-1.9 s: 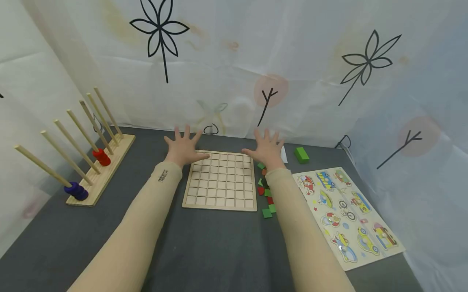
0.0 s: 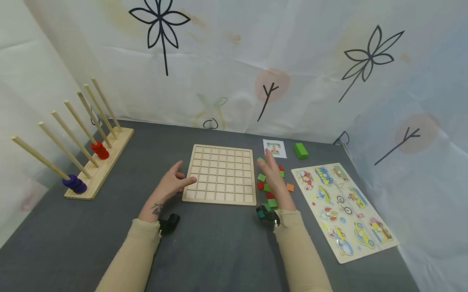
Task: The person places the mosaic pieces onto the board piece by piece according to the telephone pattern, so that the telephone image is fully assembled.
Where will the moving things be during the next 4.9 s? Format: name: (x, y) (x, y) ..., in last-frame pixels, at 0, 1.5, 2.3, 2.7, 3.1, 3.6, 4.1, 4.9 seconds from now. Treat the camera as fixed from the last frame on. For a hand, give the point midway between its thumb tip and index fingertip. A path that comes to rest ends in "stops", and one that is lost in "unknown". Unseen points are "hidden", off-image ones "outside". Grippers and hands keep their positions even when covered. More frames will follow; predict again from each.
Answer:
light green square tile: (272, 203) (272, 203) (272, 203) (272, 203) (272, 202) (270, 186) (250, 161) (239, 164)
left hand: (186, 169) (187, 187) stops
right hand: (261, 154) (280, 167) (274, 199) (273, 202) (272, 205) (270, 189) (249, 162) (237, 164)

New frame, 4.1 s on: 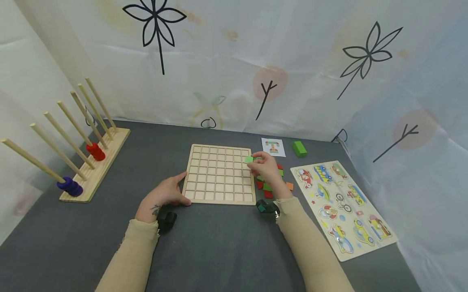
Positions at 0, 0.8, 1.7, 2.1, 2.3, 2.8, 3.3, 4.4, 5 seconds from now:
light green square tile: (249, 160) (238, 164) stops
red quarter-circle tile: (280, 166) (280, 166) (280, 166) (279, 167) (278, 167) (277, 167) (274, 169) (240, 155) (237, 158)
right hand: (248, 161) (236, 164) (237, 164) (252, 155) (262, 159) (276, 164) (273, 169) (239, 152) (236, 155)

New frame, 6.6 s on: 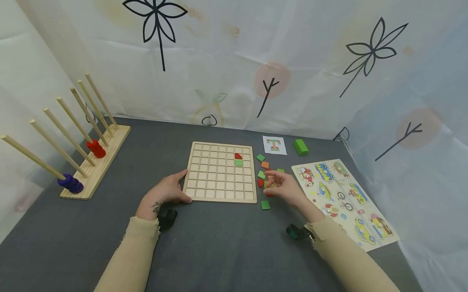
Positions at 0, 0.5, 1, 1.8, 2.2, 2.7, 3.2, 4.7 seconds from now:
green square tile: (265, 204) (265, 204) (266, 207) (255, 173) (238, 155) (233, 150) (231, 154) (230, 155)
right hand: (263, 183) (266, 207) (265, 209) (253, 176) (236, 155) (231, 150) (230, 154) (274, 158)

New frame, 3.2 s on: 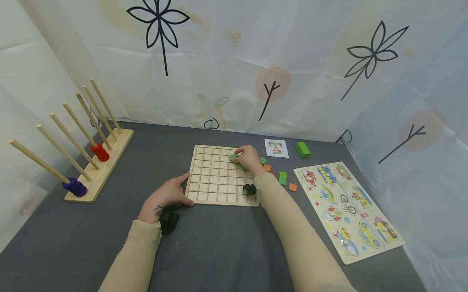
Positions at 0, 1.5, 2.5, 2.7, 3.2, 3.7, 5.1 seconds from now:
lime green square tile: (282, 174) (282, 174) (282, 174) (283, 174) (283, 171) (261, 150) (226, 156)
right hand: (232, 157) (276, 161) (285, 175) (285, 177) (284, 174) (260, 151) (224, 153)

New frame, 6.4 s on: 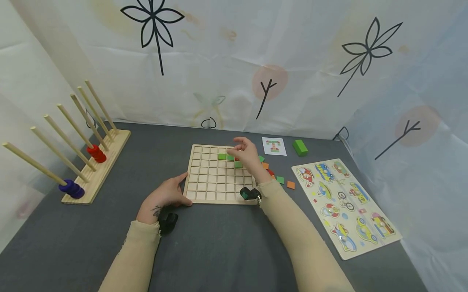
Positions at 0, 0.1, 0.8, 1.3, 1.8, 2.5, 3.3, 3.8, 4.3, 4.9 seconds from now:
lime green square tile: (276, 187) (276, 187) (276, 187) (276, 187) (276, 186) (277, 186) (248, 155) (225, 149) (216, 151) (216, 155)
right hand: (229, 145) (234, 146) (271, 172) (276, 188) (277, 190) (277, 189) (247, 157) (226, 149) (214, 151) (214, 154)

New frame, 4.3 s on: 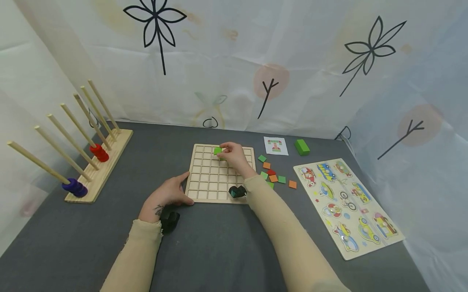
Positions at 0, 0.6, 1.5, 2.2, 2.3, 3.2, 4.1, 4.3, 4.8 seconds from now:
red quarter-circle tile: (272, 172) (272, 172) (272, 172) hidden hidden (270, 173) (267, 161) (255, 156) (222, 144)
right hand: (216, 150) (216, 153) (214, 153) (246, 151) (255, 154) (270, 170) (265, 161) (254, 149) (217, 141)

